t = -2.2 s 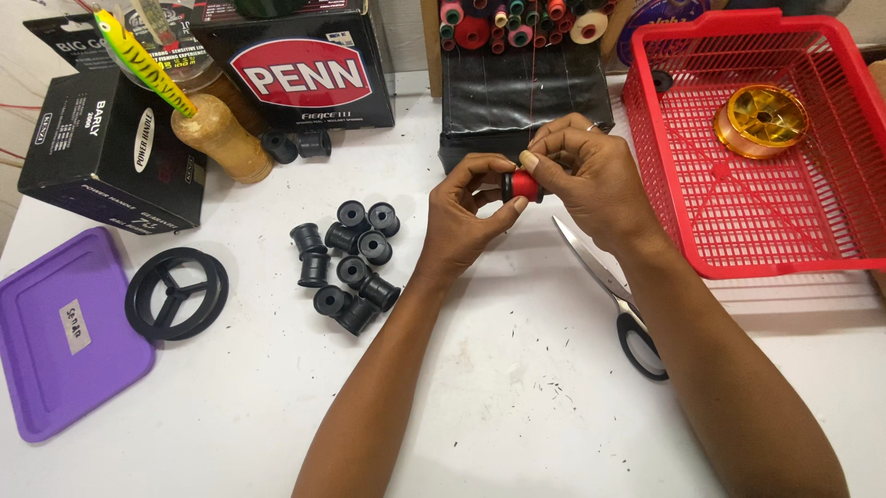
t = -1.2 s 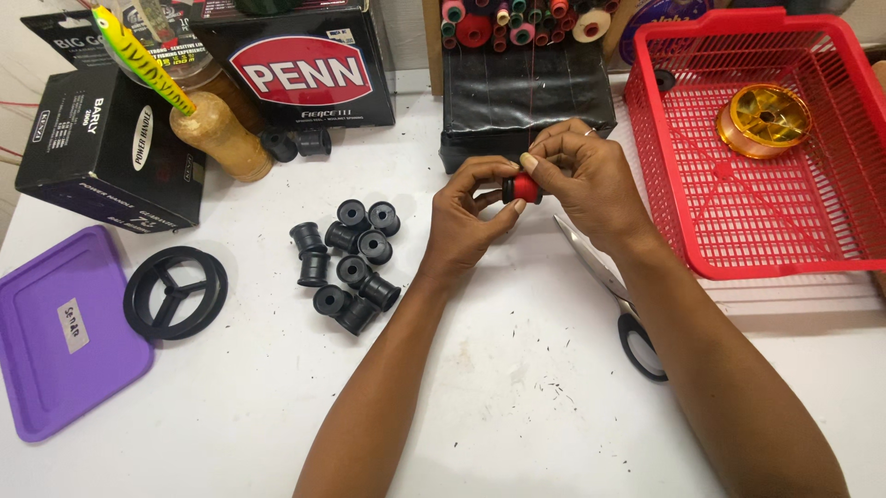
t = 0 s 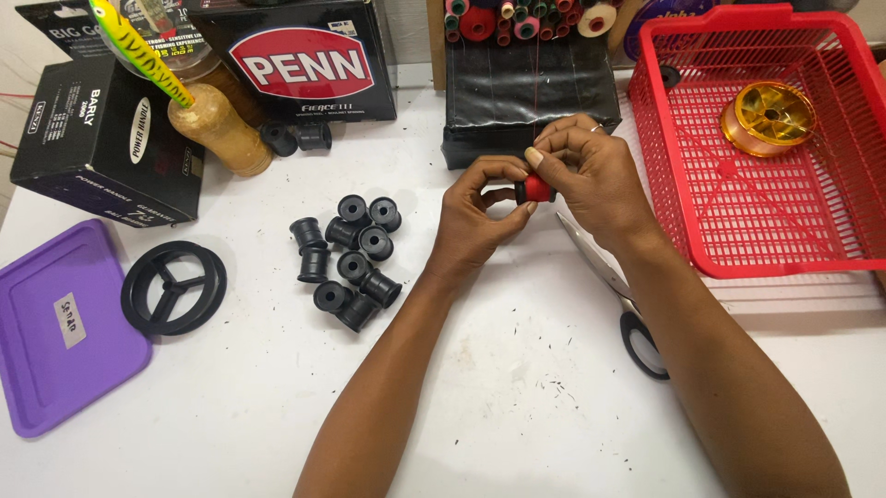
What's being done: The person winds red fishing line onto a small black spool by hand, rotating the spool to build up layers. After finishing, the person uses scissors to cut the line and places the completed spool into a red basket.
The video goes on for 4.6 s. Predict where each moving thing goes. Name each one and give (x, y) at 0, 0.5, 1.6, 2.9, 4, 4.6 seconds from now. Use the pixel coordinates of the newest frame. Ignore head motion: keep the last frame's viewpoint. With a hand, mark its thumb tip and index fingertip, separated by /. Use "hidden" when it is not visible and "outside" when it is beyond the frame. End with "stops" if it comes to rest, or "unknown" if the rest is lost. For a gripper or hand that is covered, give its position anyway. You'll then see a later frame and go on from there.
left hand: (540, 204)/(525, 175) (549, 208)/(520, 158) (533, 199)/(517, 172) (532, 199)/(516, 171) (531, 195)/(509, 152) (526, 189)/(510, 159)

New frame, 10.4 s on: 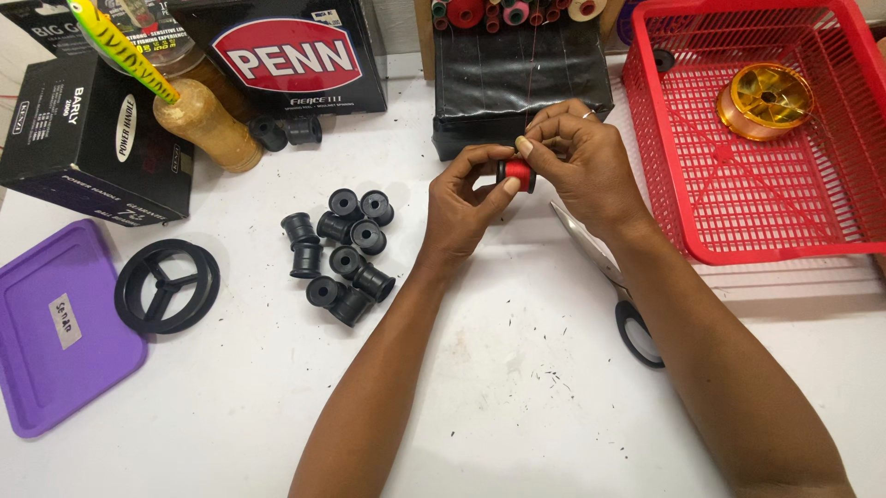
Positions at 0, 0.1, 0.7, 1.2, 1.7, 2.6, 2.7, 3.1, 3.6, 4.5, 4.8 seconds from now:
left hand: (521, 180)/(511, 152) (516, 175)/(509, 154) (521, 186)/(508, 159) (516, 174)/(504, 140) (519, 188)/(507, 154) (531, 204)/(517, 178) (530, 204)/(516, 178) (536, 202)/(519, 179) (535, 193)/(514, 147) (528, 189)/(513, 161) (532, 196)/(518, 171)

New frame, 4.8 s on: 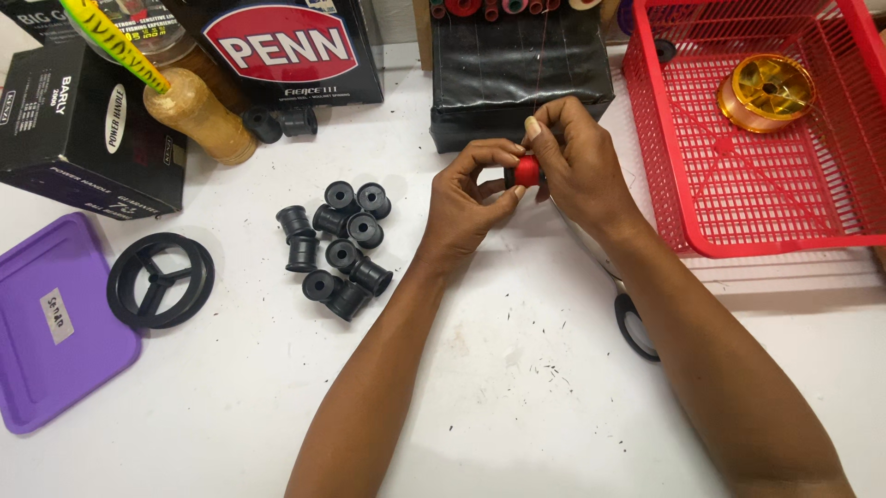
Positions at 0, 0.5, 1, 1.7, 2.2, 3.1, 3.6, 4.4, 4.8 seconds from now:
left hand: (532, 188)/(518, 162) (523, 171)/(513, 148) (517, 161)/(512, 137) (520, 182)/(513, 143) (520, 170)/(513, 141) (524, 174)/(515, 141) (521, 164)/(512, 141) (527, 169)/(513, 137) (531, 176)/(511, 135)

